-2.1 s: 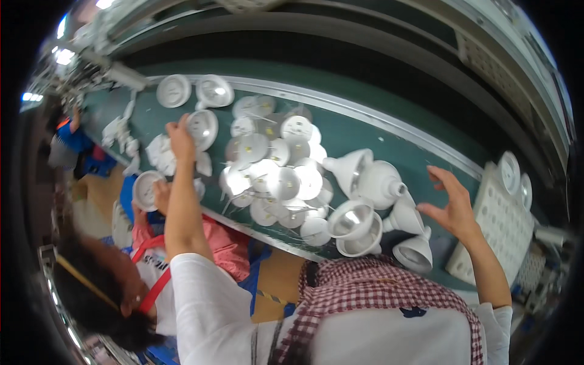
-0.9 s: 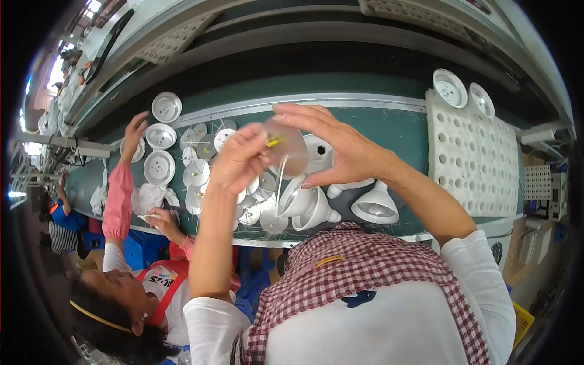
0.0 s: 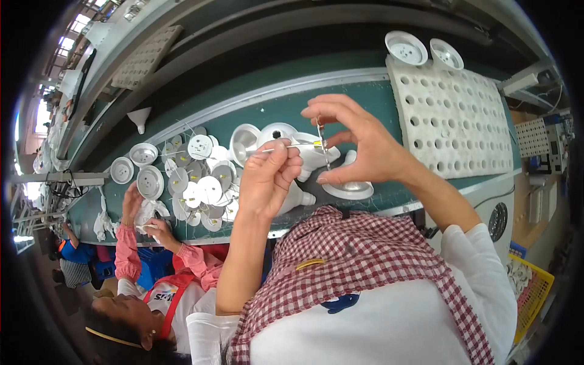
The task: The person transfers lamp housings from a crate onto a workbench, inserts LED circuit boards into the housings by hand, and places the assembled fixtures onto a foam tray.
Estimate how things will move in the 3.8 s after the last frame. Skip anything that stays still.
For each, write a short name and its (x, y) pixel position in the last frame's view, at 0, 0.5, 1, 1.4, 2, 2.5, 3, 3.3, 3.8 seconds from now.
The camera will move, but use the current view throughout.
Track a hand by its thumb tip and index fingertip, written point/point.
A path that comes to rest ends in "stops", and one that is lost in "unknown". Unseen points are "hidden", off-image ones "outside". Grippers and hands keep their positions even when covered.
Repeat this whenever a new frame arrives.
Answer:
white conical lamp housing: (312, 157) (314, 151) (323, 134) (333, 142) (341, 141) (339, 172) (341, 191) (340, 193) (343, 200)
round LED board with wires: (323, 143) (396, 108) (403, 112) (354, 136) (340, 139) (341, 171) (341, 191) (340, 191) (342, 198)
left hand: (278, 144)/(286, 141) (311, 167)/(297, 150) (319, 157)/(314, 145) (334, 157)/(326, 135) (344, 156)/(334, 133) (333, 182)/(329, 155) (324, 199)/(338, 167) (323, 195)/(335, 170) (327, 200)/(335, 179)
right hand: (326, 177)/(306, 114) (397, 144)/(383, 81) (404, 144)/(386, 81) (373, 154)/(339, 116) (364, 159)/(326, 130) (352, 155)/(341, 143) (348, 182)/(348, 177) (347, 181)/(348, 176) (351, 189)/(353, 185)

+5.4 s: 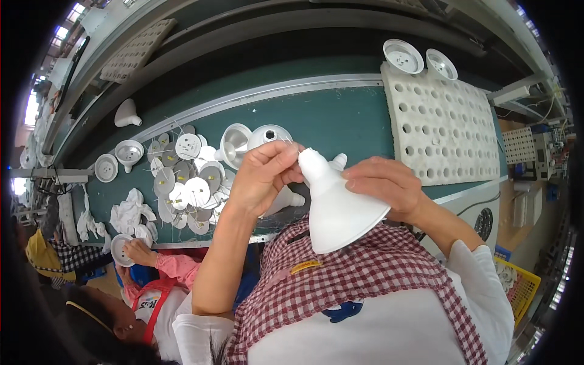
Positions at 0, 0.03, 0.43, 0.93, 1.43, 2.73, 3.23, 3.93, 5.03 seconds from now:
white conical lamp housing: (339, 205) (340, 205) (335, 211) (323, 187) (292, 137) (127, 181) stops
white conical lamp housing: hidden hidden hidden hidden hidden (257, 197) (257, 197) (257, 197) (283, 204)
round LED board with wires: hidden hidden hidden hidden hidden hidden hidden (259, 137) (310, 117)
left hand: (289, 145)/(302, 148) (290, 147)/(302, 149) (264, 152)/(266, 144) (267, 176)/(269, 139) (272, 183)/(220, 133) (121, 176)/(110, 172) (194, 128)/(191, 131) (215, 135)/(227, 133) (255, 222)/(252, 215)
right hand: (349, 201)/(349, 183) (349, 201)/(349, 182) (331, 191)/(342, 165) (315, 178)/(330, 143) (293, 132)/(298, 106) (329, 151)/(318, 118) (337, 158)/(331, 136) (264, 170)/(249, 107) (312, 152)/(312, 78)

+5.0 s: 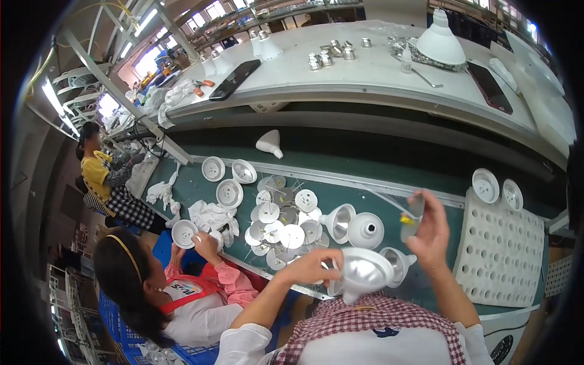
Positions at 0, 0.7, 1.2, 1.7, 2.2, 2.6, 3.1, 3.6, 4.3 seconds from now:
white conical lamp housing: (361, 272) (354, 239) (368, 241) (371, 244) (371, 276) (375, 289) stops
round LED board with wires: (412, 219) (397, 233) (378, 241) (375, 245) (373, 275) (375, 290) stops
left hand: (335, 276)/(336, 270) (328, 240)/(342, 219) (346, 244)/(355, 212) (349, 246)/(361, 216) (361, 270)/(373, 244) (367, 284)/(380, 261) (365, 282)/(377, 257) (372, 281)/(385, 258) (367, 283)/(381, 259)
right hand: (406, 241)/(421, 193) (400, 259)/(399, 210) (382, 263)/(373, 219) (379, 264)/(368, 225) (387, 268)/(389, 249) (379, 286)/(380, 277) (379, 279)/(384, 276) (386, 290)/(390, 265) (380, 287)/(386, 270)

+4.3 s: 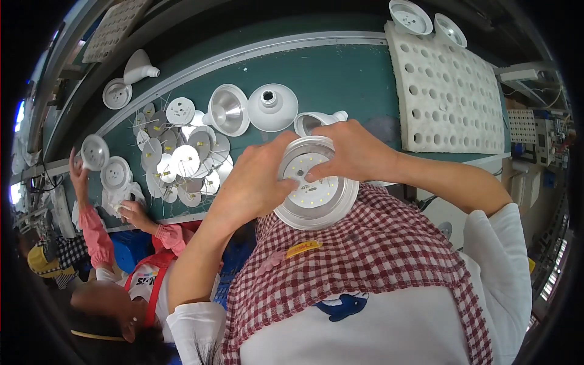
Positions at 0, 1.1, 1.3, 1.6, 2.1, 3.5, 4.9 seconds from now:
white conical lamp housing: (315, 182) (301, 193) (305, 206) (302, 211) (283, 216) (124, 139) (114, 149)
round LED board with wires: (310, 180) hidden hidden hidden hidden (123, 141) (114, 150)
left hand: (294, 184)/(296, 142) (239, 139)/(266, 142) (246, 137)/(260, 137) (264, 151)/(262, 146) (252, 182)/(254, 171) (113, 148)/(108, 137) (232, 129)/(234, 131)
right hand: (314, 180)/(313, 152) (317, 176)/(306, 162) (327, 185)/(313, 175) (325, 187)/(312, 175) (318, 187)/(311, 171) (304, 98)/(296, 63) (266, 160)/(237, 118)

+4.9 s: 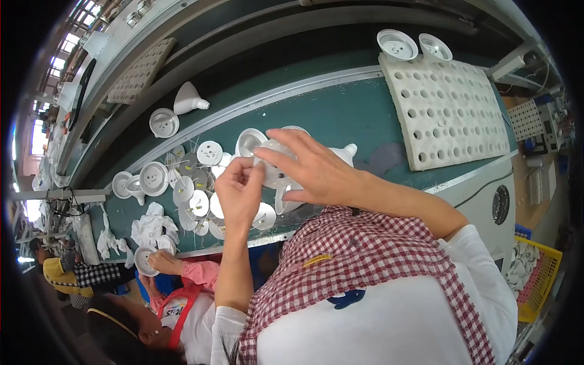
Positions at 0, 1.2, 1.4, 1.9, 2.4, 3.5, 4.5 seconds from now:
white conical lamp housing: (287, 198) (287, 198) (287, 198) (297, 189) (305, 180) (316, 184) (316, 186)
round LED board with wires: (273, 164) (327, 184) (330, 190) (327, 147) (327, 155) (313, 190) (314, 185)
left hand: (259, 164)/(260, 165) (321, 194)/(328, 192) (320, 202)/(327, 200) (286, 201)/(298, 201) (272, 182)/(291, 161) (295, 178)/(304, 165) (300, 201)/(303, 162)
right hand: (289, 188)/(264, 152) (346, 205)/(310, 155) (351, 213)/(305, 174) (347, 172)/(309, 128) (347, 175)/(309, 134) (332, 177)/(317, 165) (322, 180)/(307, 156)

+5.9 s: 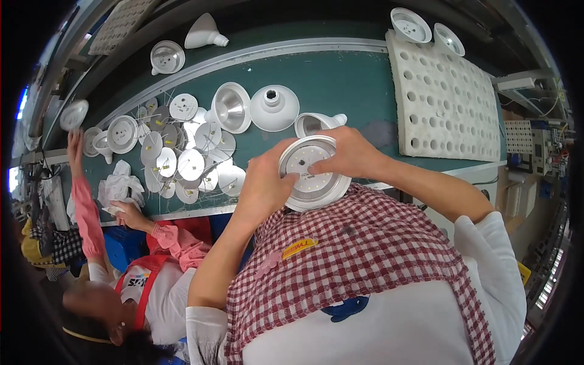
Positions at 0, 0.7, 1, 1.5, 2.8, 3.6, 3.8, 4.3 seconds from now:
white conical lamp housing: (314, 173) (315, 190) (314, 193) (307, 206) (246, 147) (96, 180) (113, 168) hidden
round LED board with wires: (309, 169) hidden hidden hidden hidden (96, 181) (111, 169) hidden
white lamp housing with LED board: (204, 33) (204, 33) (204, 33) (204, 33) (204, 33) (204, 33) (230, 6) outside
left hand: (293, 175)/(296, 143) (252, 136)/(270, 137) (267, 136)/(269, 139) (260, 167)/(260, 159) (238, 170)/(199, 138) (91, 193)/(85, 191) (103, 184)/(97, 183) (151, 59)/(138, 57)
right hand: (315, 174)/(307, 148) (329, 182)/(313, 173) (329, 185)/(308, 181) (321, 198)/(299, 197) (268, 151)/(239, 144) (260, 70)/(236, 45) (244, 13)/(224, 3) (355, 32)/(355, 27)

